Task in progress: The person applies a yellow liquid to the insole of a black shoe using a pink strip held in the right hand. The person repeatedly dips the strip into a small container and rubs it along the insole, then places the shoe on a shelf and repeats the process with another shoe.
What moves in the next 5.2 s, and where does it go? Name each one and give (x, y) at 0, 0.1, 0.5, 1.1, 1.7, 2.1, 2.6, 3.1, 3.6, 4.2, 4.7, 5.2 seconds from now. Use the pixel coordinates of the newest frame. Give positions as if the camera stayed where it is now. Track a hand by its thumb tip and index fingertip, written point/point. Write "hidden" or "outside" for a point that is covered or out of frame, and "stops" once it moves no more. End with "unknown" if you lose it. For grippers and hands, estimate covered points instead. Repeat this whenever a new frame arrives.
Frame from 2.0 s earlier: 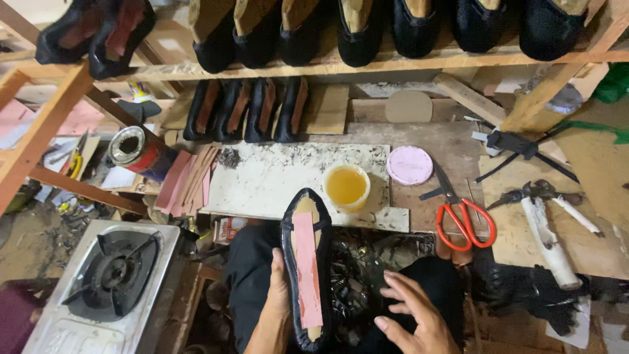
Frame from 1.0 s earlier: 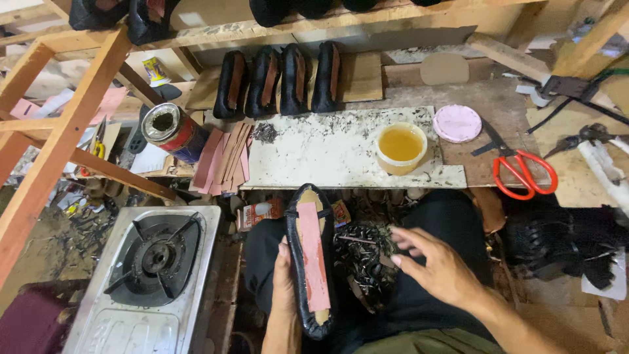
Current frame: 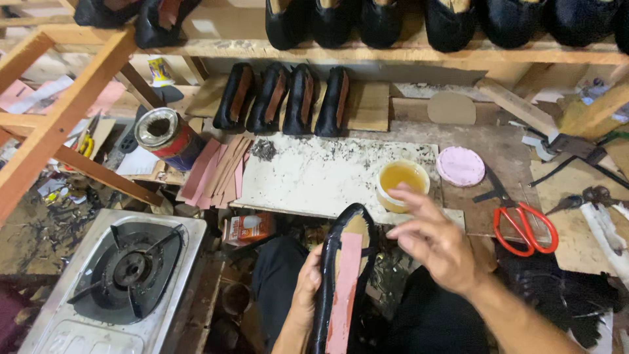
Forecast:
black shoe with pink strip: (345, 280) (353, 283) (357, 286) (365, 301) (342, 283) (348, 265) (354, 252) (351, 250) (356, 269) (351, 272) (345, 302) (354, 244)
left hand: (315, 272)/(338, 245) (325, 271)/(347, 245) (329, 270)/(352, 246) (346, 291)/(358, 259) (313, 268)/(333, 252) (321, 250)/(343, 236) (327, 226)/(347, 214) (321, 227)/(338, 215) (333, 249)/(339, 229) (324, 250)/(340, 235) (314, 289)/(339, 272) (310, 253)/(351, 224)
right hand: (400, 239)/(391, 236) (403, 259)/(379, 244) (379, 316)/(367, 296) (387, 284)/(372, 264) (397, 213)/(405, 182) (400, 212)/(387, 211) (378, 271)/(359, 251) (367, 309)/(347, 288) (361, 289)/(348, 262) (376, 308)/(362, 284) (383, 259)/(383, 206) (405, 222)/(424, 158)

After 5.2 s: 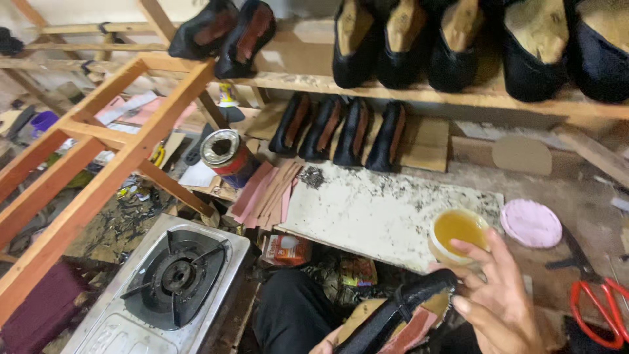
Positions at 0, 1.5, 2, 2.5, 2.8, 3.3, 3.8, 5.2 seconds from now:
black shoe with pink strip: (398, 317) (283, 39) stops
black shoe with pink strip: (354, 44) (354, 44) (354, 44) (338, 29) (340, 190) (350, 347) outside outside
left hand: (347, 325)/(397, 294) (243, 39)/(262, 54) (259, 45)/(273, 62) (321, 15)/(328, 26) (310, 217)/(329, 184) (323, 350)/(348, 318) outside/(360, 305) outside/(400, 331)

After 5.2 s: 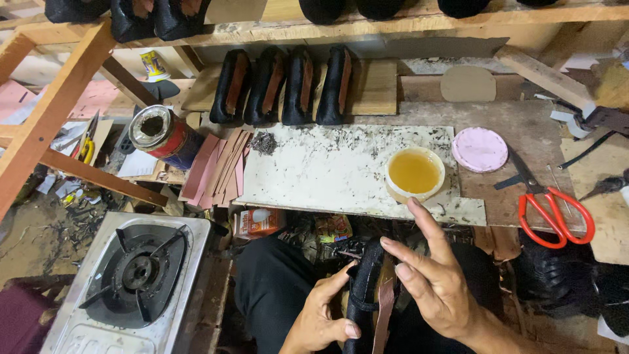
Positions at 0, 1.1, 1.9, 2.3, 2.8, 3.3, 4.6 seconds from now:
black shoe with pink strip: (371, 303) (329, 283) (371, 288) (373, 293) (366, 292) (364, 293) (371, 280)
left hand: (358, 331)/(367, 263) (298, 273)/(320, 259) (338, 315)/(350, 273) (340, 309)/(353, 272) (337, 300)/(355, 265) (335, 309)/(353, 270) (345, 288)/(354, 249)
right hand: (400, 269)/(384, 242) (400, 207)/(407, 179) (376, 284)/(363, 250) (382, 278)/(368, 255) (375, 305)/(360, 284) (376, 272)/(364, 254) (376, 323)/(360, 300)

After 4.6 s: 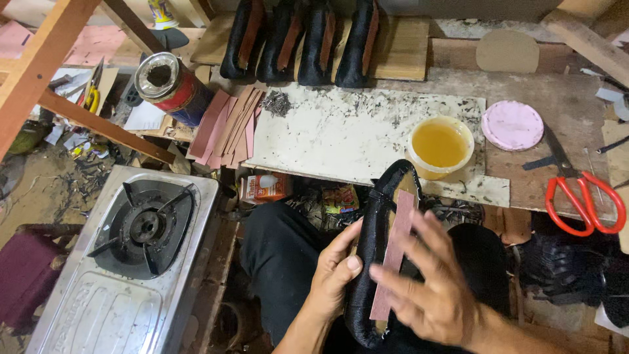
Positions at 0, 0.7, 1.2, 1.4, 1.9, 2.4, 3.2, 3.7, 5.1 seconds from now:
black shoe with pink strip: (384, 254) (382, 264) (366, 254) (365, 243) (382, 237) (360, 245) (374, 230) (378, 246) (366, 246)
left hand: (358, 259)/(368, 221) (349, 263)/(368, 226) (336, 252)/(351, 218) (337, 242)/(350, 211) (355, 237)/(365, 204) (331, 239)/(347, 212) (347, 225)/(363, 198) (353, 233)/(372, 210) (346, 240)/(354, 212)
right hand: (389, 297)/(375, 273) (387, 297)/(375, 271) (436, 168)/(447, 151) (438, 192)/(437, 197) (380, 318)/(366, 289) (408, 216)/(411, 197) (377, 316)/(361, 283) (376, 325)/(355, 305) (369, 325)/(357, 300)

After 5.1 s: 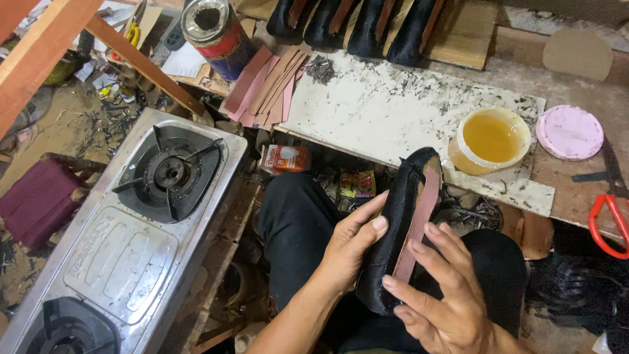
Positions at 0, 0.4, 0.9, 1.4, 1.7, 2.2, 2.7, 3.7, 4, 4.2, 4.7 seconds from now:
black shoe with pink strip: (401, 231) (406, 238) (405, 237) (349, 210) (355, 248) (373, 256) (391, 253) (394, 252) (382, 253) (366, 249) (378, 252)
left hand: (383, 221)/(392, 195) (386, 220)/(402, 204) (381, 217)/(400, 200) (309, 204)/(346, 186) (325, 232)/(383, 226) (344, 242)/(371, 208) (367, 246)/(392, 209) (365, 251)/(391, 213) (352, 243)/(382, 215) (343, 237)/(369, 213) (354, 246)/(370, 209)
right hand: (400, 308)/(391, 282) (398, 323)/(389, 300) (400, 324)/(393, 300) (404, 295)/(447, 229) (452, 239)/(464, 187) (476, 170)/(491, 158) (455, 228)/(448, 195) (442, 226)/(438, 202) (450, 225)/(446, 202) (459, 217)/(457, 206) (486, 168)/(492, 172)

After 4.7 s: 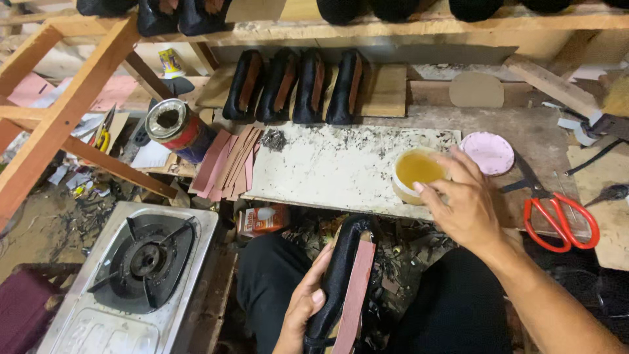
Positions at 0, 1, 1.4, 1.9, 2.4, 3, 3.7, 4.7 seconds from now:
black shoe with pink strip: (344, 290) (354, 280) (360, 283) (343, 283) (343, 287) (357, 287) (359, 291) (359, 278)
left hand: (318, 290)/(332, 252) (329, 301)/(344, 253) (334, 302)/(347, 254) (317, 282)/(335, 246) (318, 286)/(328, 246) (332, 292)/(343, 248) (330, 300)/(349, 254) (335, 281)/(342, 237)
right hand: (416, 195)/(424, 197) (384, 255)/(376, 236) (394, 246)/(386, 228) (378, 263)/(375, 243) (416, 195)/(428, 190) (376, 277)/(365, 255) (386, 252)/(379, 233) (368, 295)/(357, 266)

